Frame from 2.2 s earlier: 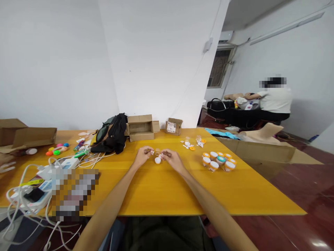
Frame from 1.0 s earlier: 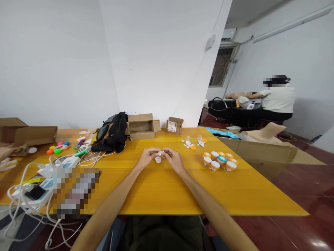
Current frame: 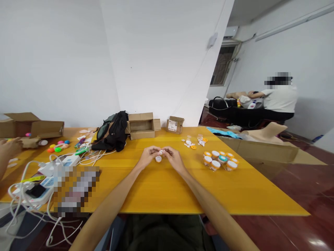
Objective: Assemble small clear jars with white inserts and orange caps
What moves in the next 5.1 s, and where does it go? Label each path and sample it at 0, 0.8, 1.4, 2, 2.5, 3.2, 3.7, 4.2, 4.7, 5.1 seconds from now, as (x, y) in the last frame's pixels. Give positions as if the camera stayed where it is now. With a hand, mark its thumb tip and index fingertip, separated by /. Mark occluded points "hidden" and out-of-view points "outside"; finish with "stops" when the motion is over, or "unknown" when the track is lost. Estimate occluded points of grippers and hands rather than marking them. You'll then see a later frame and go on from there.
left hand: (163, 153)/(161, 151) (156, 149)/(155, 149) (156, 153)/(154, 155) (160, 152)/(159, 151) (160, 151)/(161, 152) (161, 153)/(162, 151) (162, 154)/(160, 151) stops

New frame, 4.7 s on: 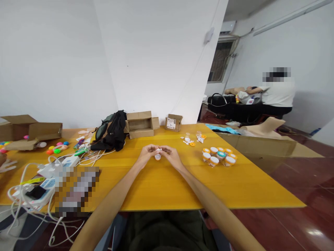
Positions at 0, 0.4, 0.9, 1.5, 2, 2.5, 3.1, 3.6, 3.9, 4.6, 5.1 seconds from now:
left hand: (161, 151)/(158, 151) (161, 151)/(159, 151) (162, 150)/(159, 151) (160, 148)/(160, 151) (160, 159)/(159, 150) (160, 162)/(159, 158) stops
right hand: (158, 151)/(157, 149) (159, 151)/(158, 151) (160, 150)/(158, 150) (160, 151)/(155, 148) (161, 149)/(158, 148) (158, 155)/(154, 154) (159, 155)/(153, 155) (159, 155)/(153, 156) stops

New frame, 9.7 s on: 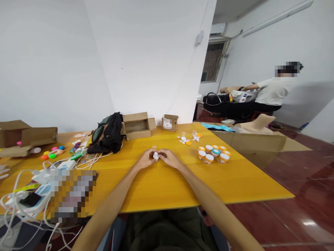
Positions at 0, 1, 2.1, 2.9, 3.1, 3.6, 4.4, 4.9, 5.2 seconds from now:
small clear jar: (154, 148) (154, 148) (154, 148) (154, 148) (156, 149) (158, 151) stops
right hand: (159, 156)/(154, 156) (156, 160)/(154, 157) (156, 158)/(155, 156) (160, 154)/(150, 146) (158, 153)/(152, 150) (157, 153)/(153, 151) (158, 154)/(156, 152) stops

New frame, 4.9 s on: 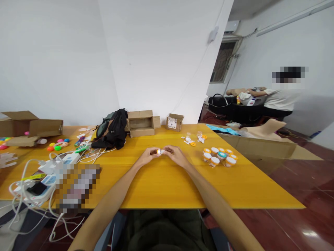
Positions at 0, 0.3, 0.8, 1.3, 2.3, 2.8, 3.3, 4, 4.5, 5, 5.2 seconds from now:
left hand: (162, 156)/(162, 152) (161, 153)/(161, 153) (162, 154)/(162, 151) (160, 151)/(160, 154) (159, 149)/(158, 154) stops

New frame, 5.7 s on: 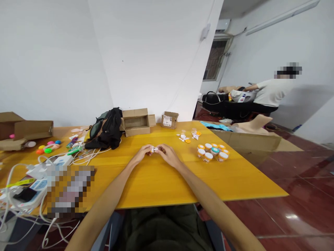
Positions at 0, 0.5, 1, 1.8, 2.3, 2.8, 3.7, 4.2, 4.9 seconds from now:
left hand: (154, 147)/(153, 152) (153, 146)/(152, 153) (154, 146)/(153, 150) (154, 146)/(153, 152) (154, 147)/(154, 149) (153, 146)/(152, 152) (158, 152)/(155, 147) stops

